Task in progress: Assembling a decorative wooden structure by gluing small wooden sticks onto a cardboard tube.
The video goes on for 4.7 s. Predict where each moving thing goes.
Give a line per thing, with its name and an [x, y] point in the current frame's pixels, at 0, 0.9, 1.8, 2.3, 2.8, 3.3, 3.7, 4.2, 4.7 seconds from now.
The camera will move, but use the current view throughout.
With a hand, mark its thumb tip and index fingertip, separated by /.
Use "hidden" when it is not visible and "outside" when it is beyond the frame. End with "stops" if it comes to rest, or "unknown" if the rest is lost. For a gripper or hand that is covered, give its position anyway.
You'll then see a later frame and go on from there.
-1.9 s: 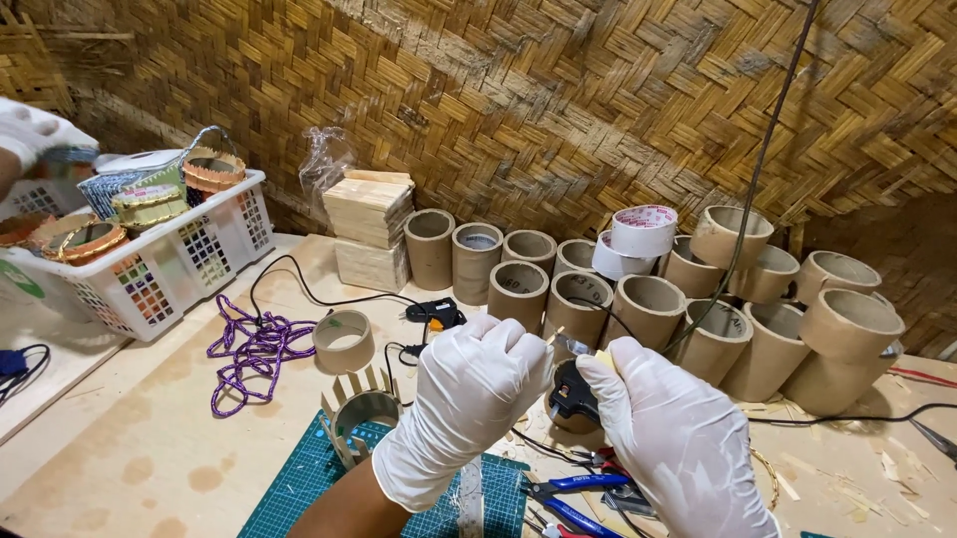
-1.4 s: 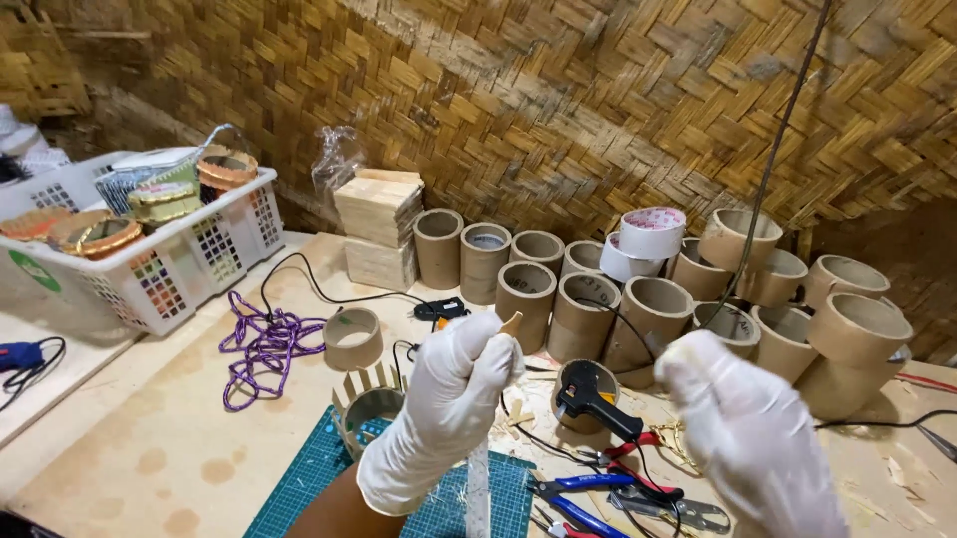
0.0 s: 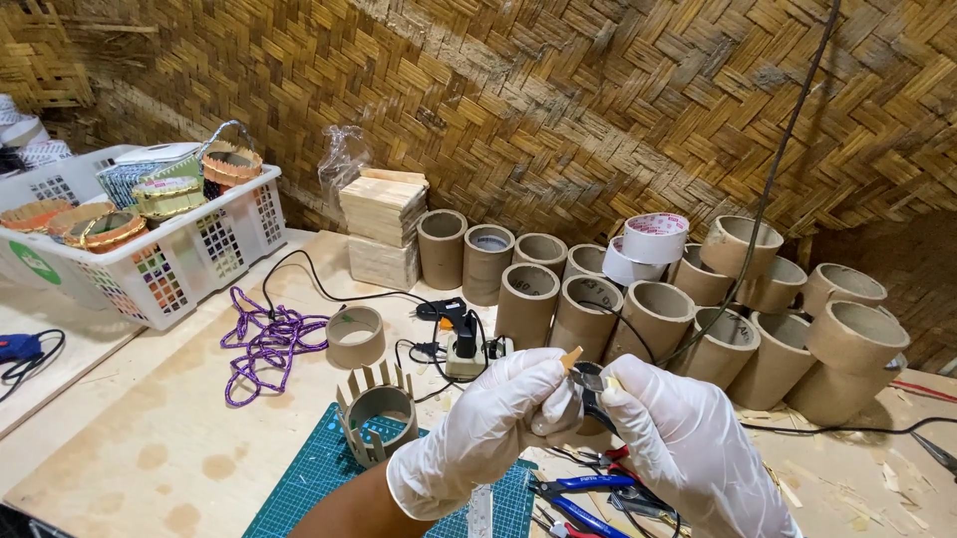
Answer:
small pointed wooden stick: [568, 359] [565, 338] [383, 337] [420, 351] [425, 351] [439, 340] [433, 331] [423, 337] [435, 358]
pale yellow utility knife: [612, 384] [608, 357] [435, 381] [478, 384] [474, 385] [501, 368] [486, 352] [469, 383] [473, 385]
left hand: [564, 357]/[555, 403] [555, 352]/[519, 391] [374, 347]/[379, 365] [415, 352]/[403, 358] [418, 352]/[395, 368] [431, 341]/[406, 363] [424, 339]/[402, 361] [416, 346]/[422, 387] [427, 361]/[446, 379]
right hand: [611, 389]/[617, 414] [600, 358]/[605, 358] [427, 399]/[417, 368] [475, 397]/[463, 373] [473, 402]/[468, 367] [498, 385]/[501, 363] [480, 356]/[478, 344] [465, 401]/[456, 376] [468, 391]/[455, 375]

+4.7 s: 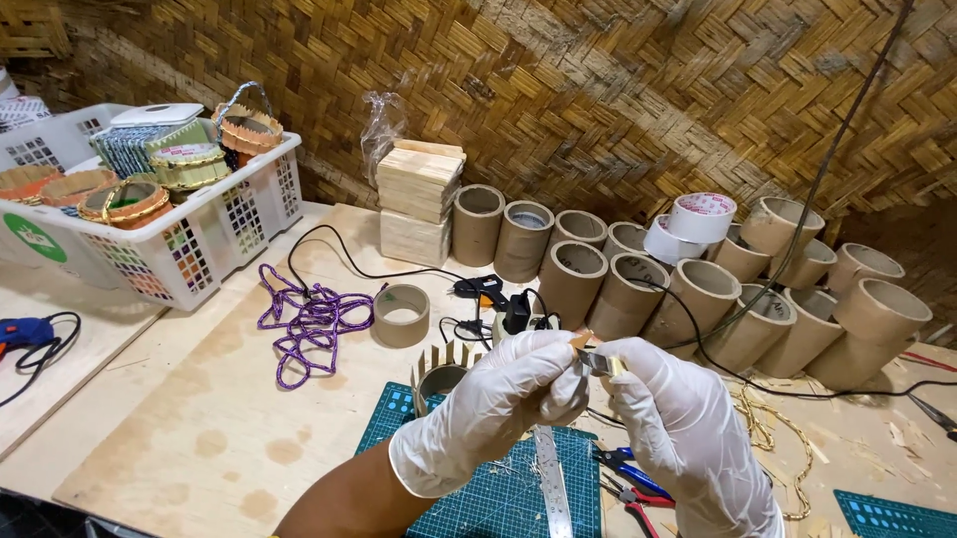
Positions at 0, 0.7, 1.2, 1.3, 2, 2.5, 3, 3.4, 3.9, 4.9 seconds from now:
small pointed wooden stick: [577, 341] [577, 337] [577, 324] [576, 319] [576, 335] [581, 338] [576, 319] [573, 313] [561, 323] [579, 346]
pale yellow utility knife: [615, 366] [616, 353] [619, 331] [619, 326] [620, 373] [622, 367] [625, 344] [621, 334] [630, 367] [625, 365]
left hand: [568, 344]/[592, 362] [572, 345]/[550, 394] [569, 328]/[542, 379] [571, 330]/[543, 370] [566, 340]/[549, 354] [571, 338]/[553, 346] [564, 316]/[541, 344] [558, 314]/[539, 336] [553, 330]/[572, 369] [585, 347]/[562, 393]
right hand: [618, 373]/[585, 356] [619, 359]/[604, 361] [627, 336]/[613, 336] [624, 334]/[612, 331] [628, 389]/[607, 371] [628, 382]/[615, 378] [624, 353]/[623, 380] [619, 339]/[625, 380] [635, 380]/[601, 382] [627, 370]/[613, 369]

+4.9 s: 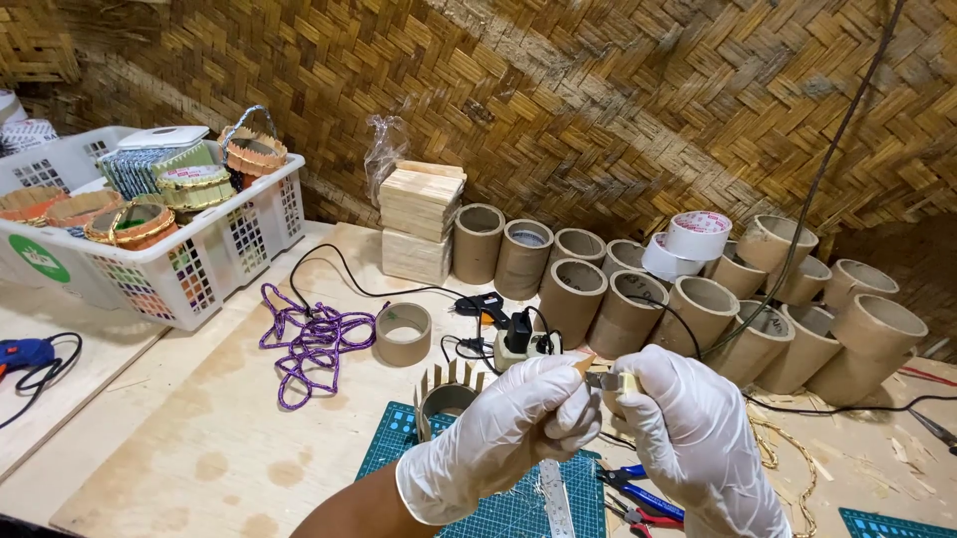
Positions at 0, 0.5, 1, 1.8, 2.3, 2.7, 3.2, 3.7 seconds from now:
small pointed wooden stick: [582, 365] [597, 383] [575, 363] [585, 347] [583, 340] [578, 338] [558, 328] [604, 367]
pale yellow utility knife: [627, 383] [660, 347] [653, 391] [624, 378] [627, 371] [627, 358] [681, 358] [676, 383]
left hand: [587, 366]/[566, 411] [591, 409]/[567, 439] [571, 371]/[580, 410] [579, 351]/[568, 341] [570, 339]/[546, 360] [570, 337]/[545, 357] [557, 339]/[577, 368] [599, 376]/[599, 368]
right hand: [629, 388]/[615, 387] [659, 341]/[642, 328] [659, 399]/[628, 391] [634, 388]/[612, 401] [621, 384]/[632, 409] [622, 365]/[638, 388] [679, 367]/[643, 377] [626, 369]/[624, 355]

